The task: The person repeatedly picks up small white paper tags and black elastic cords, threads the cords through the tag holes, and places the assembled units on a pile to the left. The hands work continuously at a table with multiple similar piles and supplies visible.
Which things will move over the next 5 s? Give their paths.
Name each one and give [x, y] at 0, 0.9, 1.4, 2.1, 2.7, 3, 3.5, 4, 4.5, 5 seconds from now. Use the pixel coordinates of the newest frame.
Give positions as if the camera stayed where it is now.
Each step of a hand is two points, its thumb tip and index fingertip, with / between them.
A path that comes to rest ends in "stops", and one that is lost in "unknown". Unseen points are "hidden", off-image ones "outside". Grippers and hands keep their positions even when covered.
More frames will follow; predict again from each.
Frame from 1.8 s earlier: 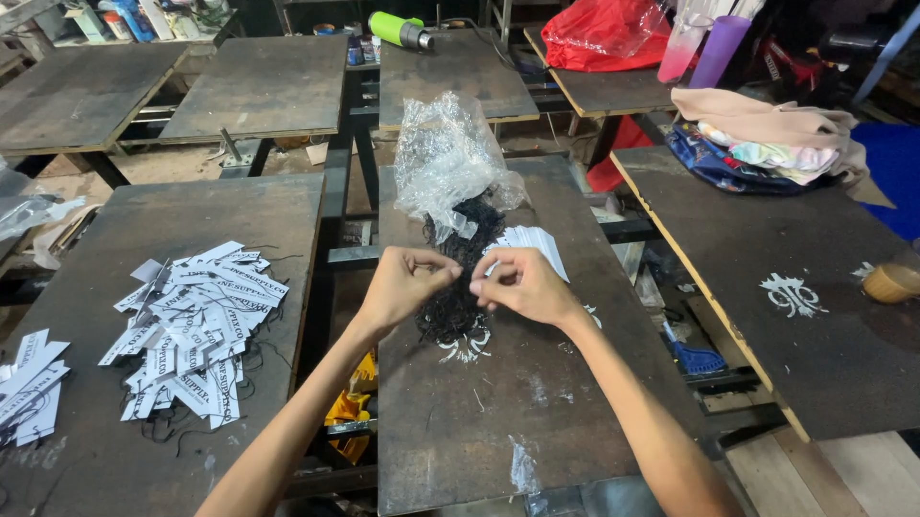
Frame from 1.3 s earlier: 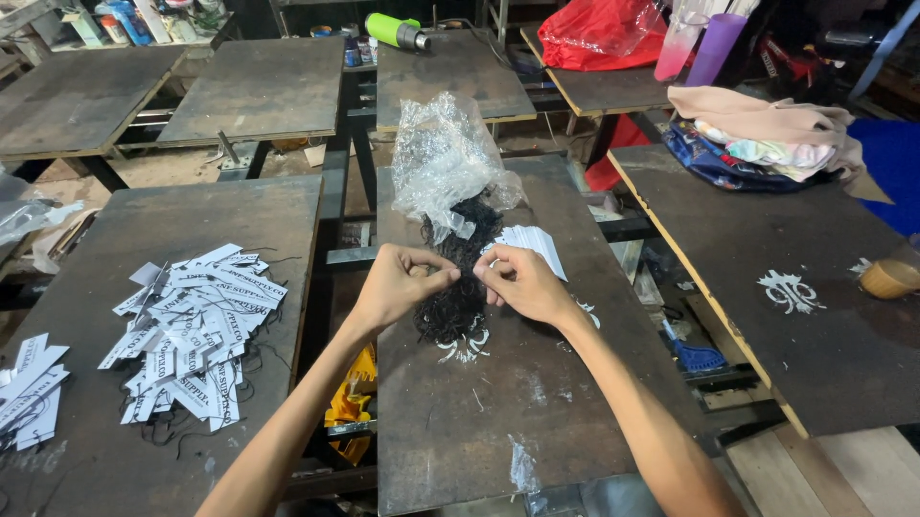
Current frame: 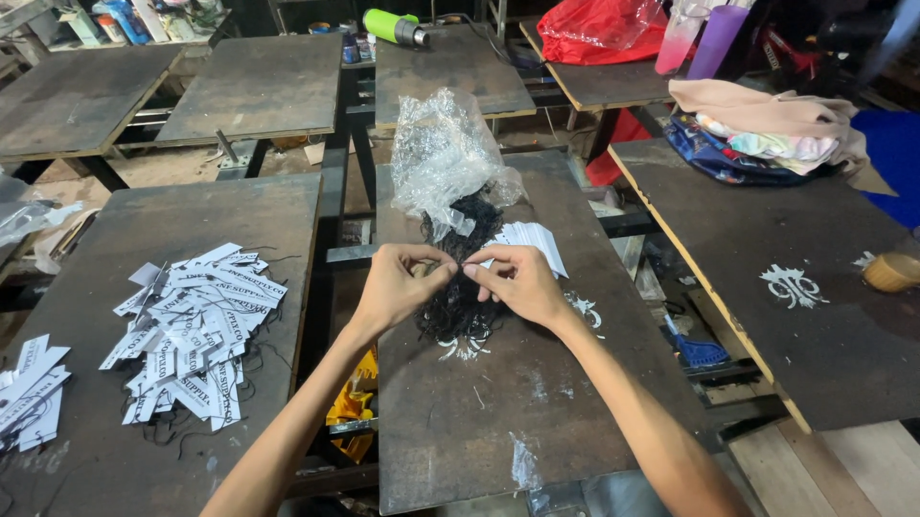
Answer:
white printed paper tag: hidden hidden hidden [553, 228] [481, 257] [476, 262] [475, 266] [477, 271] [484, 282] [486, 284]
black elastic cord: [460, 267] [456, 278] [451, 271] [447, 268] [445, 257] [445, 258] [442, 260] [447, 261] [460, 268] [463, 273]
left hand: [447, 272]/[455, 267] [454, 282]/[459, 273] [447, 275]/[450, 267] [440, 274]/[445, 267] [440, 261]/[445, 250] [444, 261]/[448, 251] [443, 263]/[447, 250] [444, 266]/[454, 254] [453, 273]/[460, 264] [455, 279]/[462, 274]
right hand: [468, 272]/[460, 266] [529, 243]/[531, 233] [551, 255]/[548, 258] [561, 246]/[562, 239] [493, 249]/[483, 240] [487, 256]/[477, 246] [482, 259]/[473, 251] [483, 263]/[474, 255] [471, 269]/[470, 255] [472, 266]/[473, 266]

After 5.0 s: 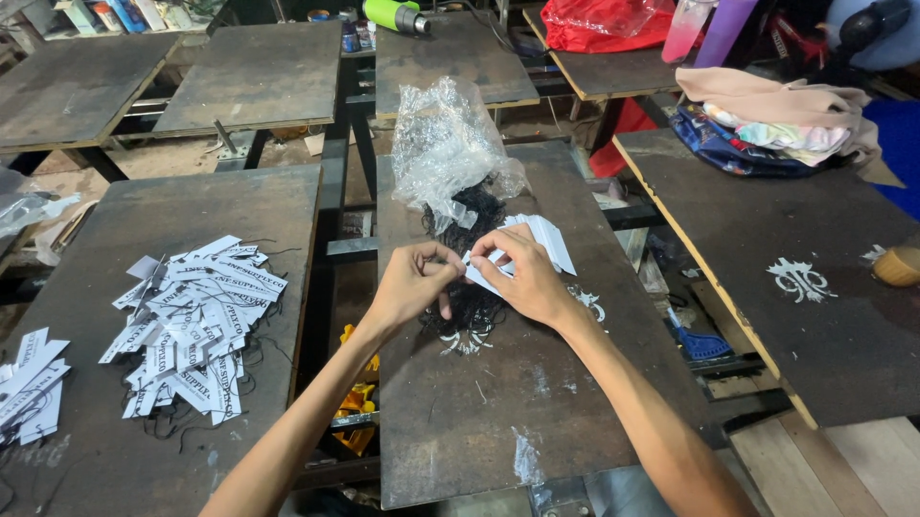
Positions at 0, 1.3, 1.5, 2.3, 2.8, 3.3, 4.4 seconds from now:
white printed paper tag: [487, 277] [476, 242] [467, 233] [432, 207] [431, 204] [390, 182] [198, 227]
black elastic cord: [464, 266] [453, 233] [446, 228] [409, 211] [414, 213] [382, 210] hidden
left hand: [456, 272]/[464, 267] [435, 240]/[441, 241] [427, 233]/[432, 232] [394, 213]/[398, 212] [393, 209]/[398, 209] [351, 187]/[354, 182] [167, 223]/[182, 232]
right hand: [474, 259]/[474, 259] [534, 203]/[533, 204] [542, 199]/[539, 201] [545, 204]/[545, 207] [515, 229]/[515, 226] stops

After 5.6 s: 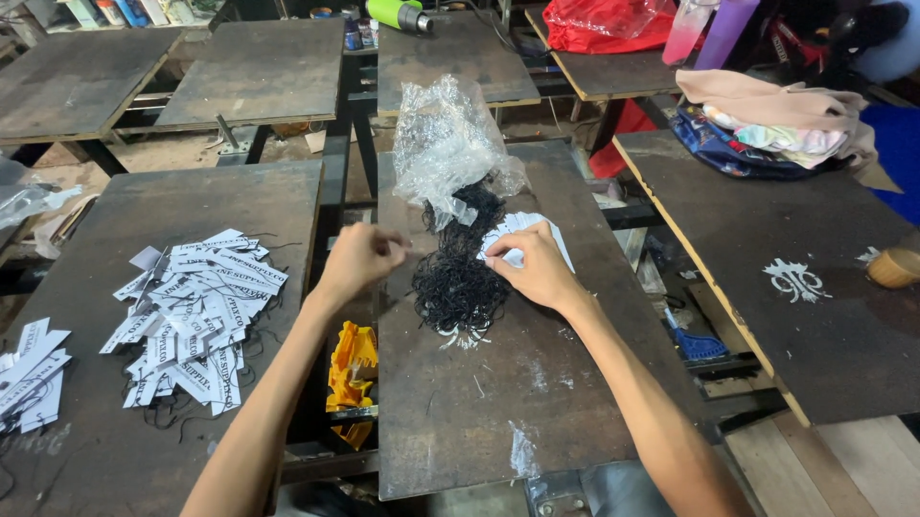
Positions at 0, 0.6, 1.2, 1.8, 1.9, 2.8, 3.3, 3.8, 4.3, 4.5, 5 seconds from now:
black elastic cord: hidden hidden [418, 261] [461, 260] [461, 259] [498, 229] [475, 257] [470, 249] [466, 246] [464, 251] [456, 280]
left hand: [402, 259]/[405, 248] [409, 269]/[415, 265] [415, 261]/[416, 253] [455, 264]/[460, 259] [457, 265]/[462, 260] [421, 288]/[415, 283] [469, 263]/[490, 280] [449, 245]/[456, 241] [447, 250]/[451, 246] [443, 250]/[446, 246] [435, 259]/[444, 264]
right hand: [491, 262]/[486, 258] [494, 261]/[490, 258] [492, 257]/[488, 254] [467, 266]/[464, 253] [468, 263]/[467, 251] [567, 188]/[559, 187] [501, 221]/[496, 220] [483, 240]/[480, 237] [484, 244]/[482, 241] [484, 253]/[481, 248] [475, 300]/[471, 298]

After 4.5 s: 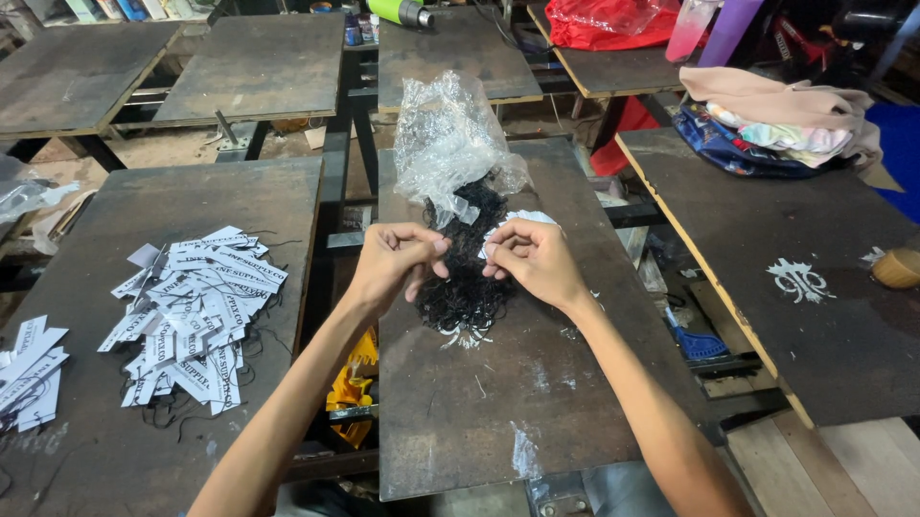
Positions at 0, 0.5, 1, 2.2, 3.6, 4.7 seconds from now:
black elastic cord: [466, 248] [458, 278] [458, 273] [465, 258] stops
left hand: [445, 248]/[448, 244] [437, 257]/[446, 261] [453, 266]/[460, 275] [454, 257]/[461, 249] [464, 263]/[470, 255] [465, 266]/[471, 257]
right hand: [486, 251]/[483, 246] [477, 298]/[473, 296] [466, 282]/[456, 266] [476, 260]/[475, 253] stops

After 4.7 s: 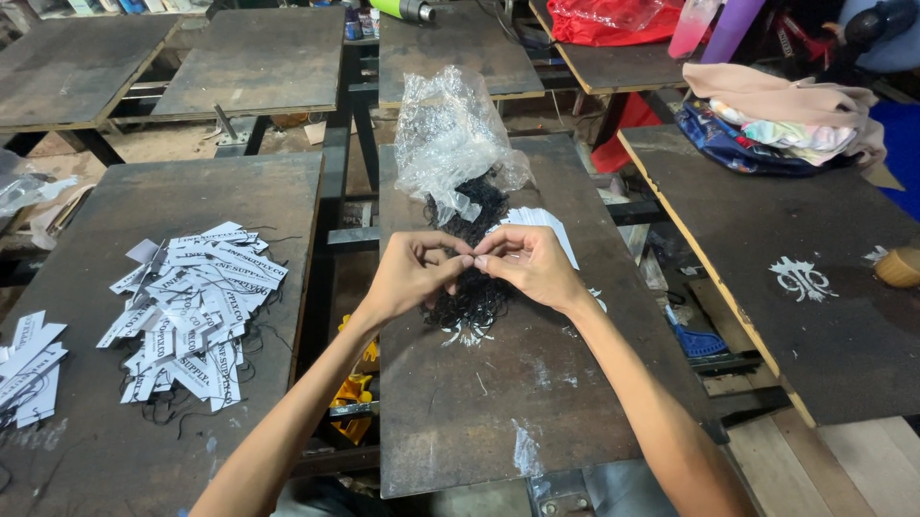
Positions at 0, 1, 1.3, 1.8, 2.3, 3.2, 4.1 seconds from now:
black elastic cord: [473, 258] [470, 255] [471, 252] [470, 244] stops
left hand: [467, 263]/[473, 254] [462, 255]/[464, 262] [460, 252]/[464, 257] [453, 247]/[461, 252] [479, 278]/[474, 257] [452, 244]/[459, 237] [462, 250]/[467, 245]
right hand: [476, 261]/[473, 248] [481, 260]/[474, 248] [483, 255]/[479, 244] [489, 247]/[485, 237] [488, 241]/[487, 231] [492, 239]/[486, 231] [485, 244]/[484, 232]

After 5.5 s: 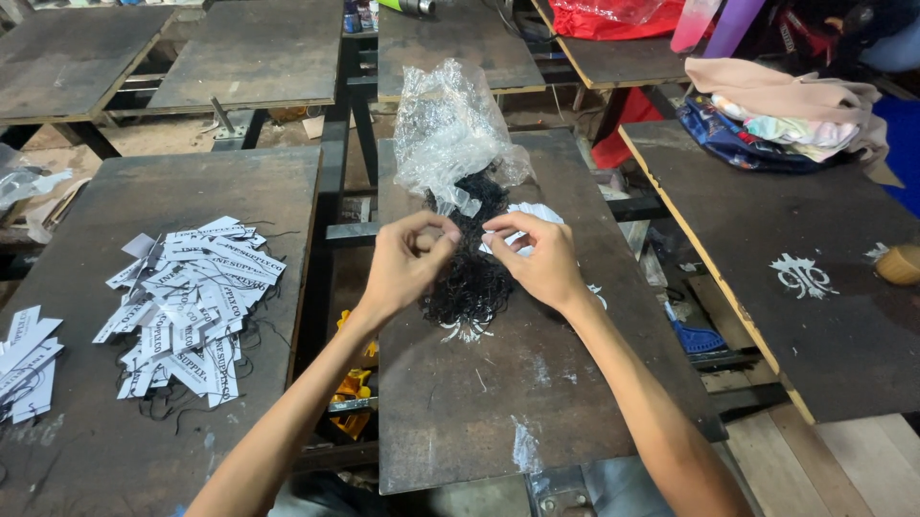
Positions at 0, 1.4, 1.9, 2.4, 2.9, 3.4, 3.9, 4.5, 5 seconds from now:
black elastic cord: [470, 234] [458, 269] [487, 260] [501, 251] [485, 238] [485, 246] [486, 267] [460, 239] [456, 242]
left hand: [456, 238]/[462, 235] [442, 240]/[446, 232] [484, 271]/[488, 261] [471, 301]/[478, 293] [446, 286]/[443, 282] [473, 251]/[480, 229] [488, 289]/[491, 267] [459, 255]/[462, 228] [454, 251]/[456, 237]
right hand: [487, 240]/[486, 230] [473, 337]/[485, 338] [487, 243]/[485, 245] [538, 195]/[531, 203] [560, 184]/[557, 189] [494, 241]/[502, 215] [479, 273]/[504, 238] [554, 240]/[556, 234] [545, 222]/[544, 213]

